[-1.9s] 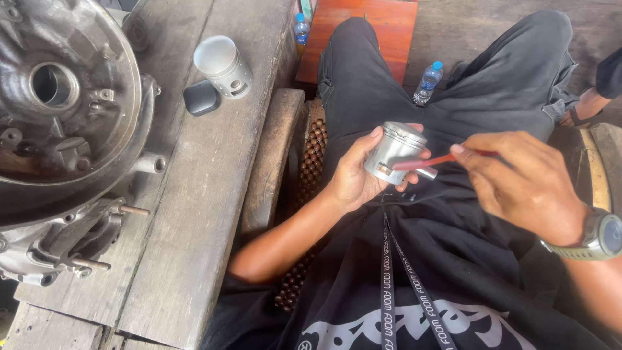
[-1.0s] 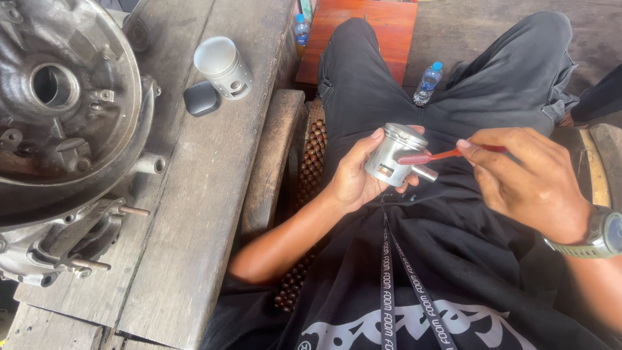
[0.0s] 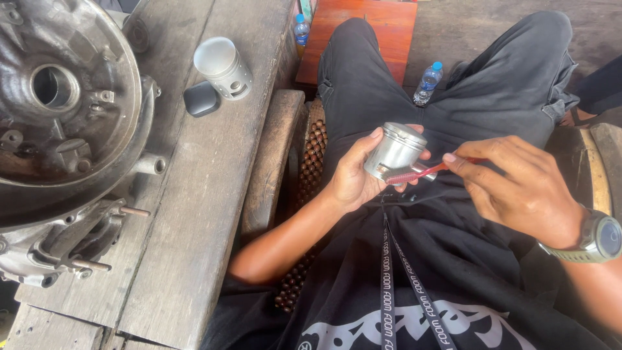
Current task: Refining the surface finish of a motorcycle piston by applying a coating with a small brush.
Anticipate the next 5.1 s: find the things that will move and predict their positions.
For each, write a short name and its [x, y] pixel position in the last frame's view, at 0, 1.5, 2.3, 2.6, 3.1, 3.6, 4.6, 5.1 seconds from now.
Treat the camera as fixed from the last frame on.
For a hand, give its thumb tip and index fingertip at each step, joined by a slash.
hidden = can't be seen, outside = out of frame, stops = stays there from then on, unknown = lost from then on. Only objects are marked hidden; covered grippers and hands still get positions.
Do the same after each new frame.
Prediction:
red toothbrush: [435, 168] [440, 164] [439, 165] [450, 156] [438, 167] [436, 170] [450, 155] [439, 167]
right hand: [463, 165]/[452, 164] [470, 162]/[456, 161] [468, 165]/[455, 163] [479, 157]/[465, 153] [468, 168]/[453, 163] [467, 165]/[450, 166] [479, 157]/[466, 155] [468, 166]/[452, 163]

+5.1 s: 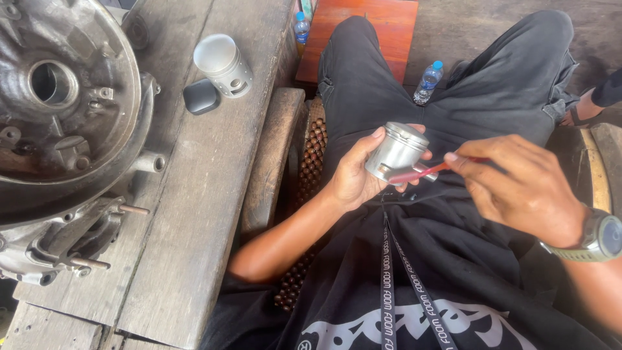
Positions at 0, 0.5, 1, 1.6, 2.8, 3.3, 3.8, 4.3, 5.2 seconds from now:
red toothbrush: [439, 167] [435, 170] [448, 157] [439, 167] [445, 161] [437, 172] [442, 164] [452, 155] [444, 162]
right hand: [468, 166]/[453, 163] [468, 168]/[450, 165] [475, 158]/[465, 156] [468, 168]/[453, 163] [475, 162]/[461, 160] [467, 170]/[454, 170] [472, 166]/[457, 161] [480, 157]/[468, 153] [471, 162]/[461, 162]

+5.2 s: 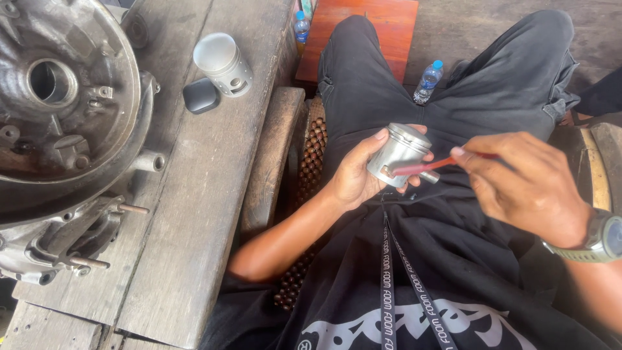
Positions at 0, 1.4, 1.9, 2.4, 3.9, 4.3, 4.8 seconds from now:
left hand: [385, 132]/[423, 131] [385, 131]/[423, 130] [388, 131]/[423, 129] [385, 129]/[420, 126] [394, 139]/[417, 117] stops
right hand: [472, 162]/[462, 162] [473, 168]/[453, 162] [481, 154]/[464, 153] [477, 156]/[462, 154] [480, 150]/[468, 150] [485, 149]/[470, 150] [479, 153]/[466, 152]

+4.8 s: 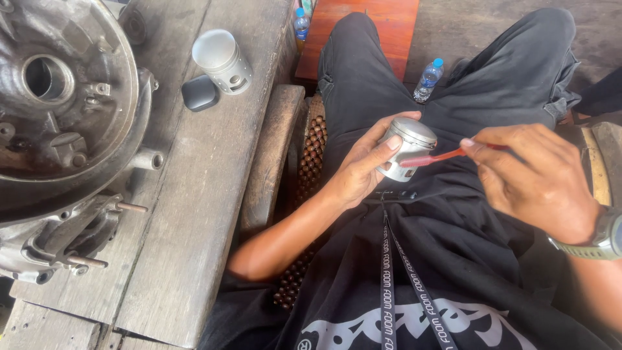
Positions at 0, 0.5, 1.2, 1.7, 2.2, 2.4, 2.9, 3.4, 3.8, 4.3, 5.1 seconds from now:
red toothbrush: [451, 154] [439, 164] [451, 153] [443, 163] [449, 155] [448, 155] [441, 163] [446, 157] [444, 159] [451, 154] [444, 159]
right hand: [481, 152]/[469, 151] [472, 162]/[453, 157] [480, 151]/[467, 151] [478, 159]/[457, 157] [481, 152]/[466, 153] [476, 153]/[464, 152] [476, 158]/[455, 157] [477, 154]/[464, 155] [474, 157]/[460, 156] [485, 150]/[469, 150] [474, 158]/[460, 157]

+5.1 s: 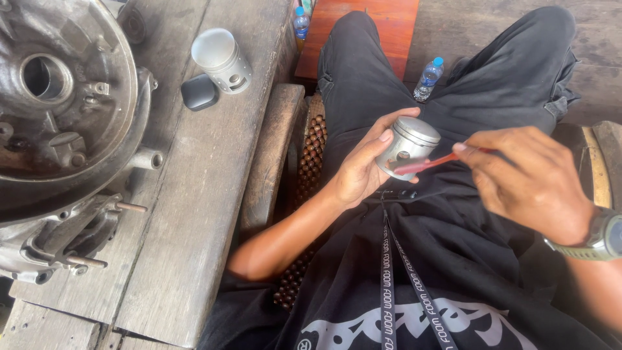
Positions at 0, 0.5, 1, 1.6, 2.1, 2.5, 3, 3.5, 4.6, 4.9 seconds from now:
red toothbrush: [445, 158] [452, 152] [454, 150] [438, 164] [436, 166] [435, 167] [436, 167] [441, 162] [442, 160] [454, 149]
right hand: [476, 157]/[462, 157] [483, 149]/[470, 150] [486, 148]/[470, 147] [466, 164]/[452, 158] [467, 164]/[448, 159] [467, 165]/[450, 159] [467, 165]/[449, 159] [470, 162]/[456, 158] [473, 158]/[458, 156] [485, 147]/[471, 146]

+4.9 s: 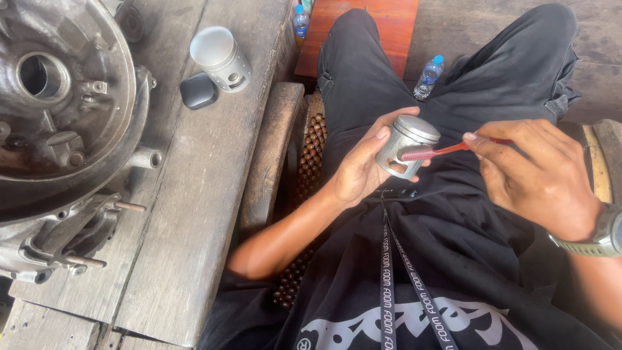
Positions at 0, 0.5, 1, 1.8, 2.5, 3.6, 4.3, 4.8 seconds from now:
red toothbrush: [454, 148] [449, 153] [439, 162] [444, 158] [454, 148] [437, 163] [446, 155] [437, 163]
right hand: [485, 146]/[471, 145] [476, 153]/[464, 151] [469, 162]/[454, 156] [476, 157]/[459, 156] [487, 145]/[472, 146] [466, 162]/[452, 157] [472, 154]/[462, 154] [467, 162]/[451, 157]

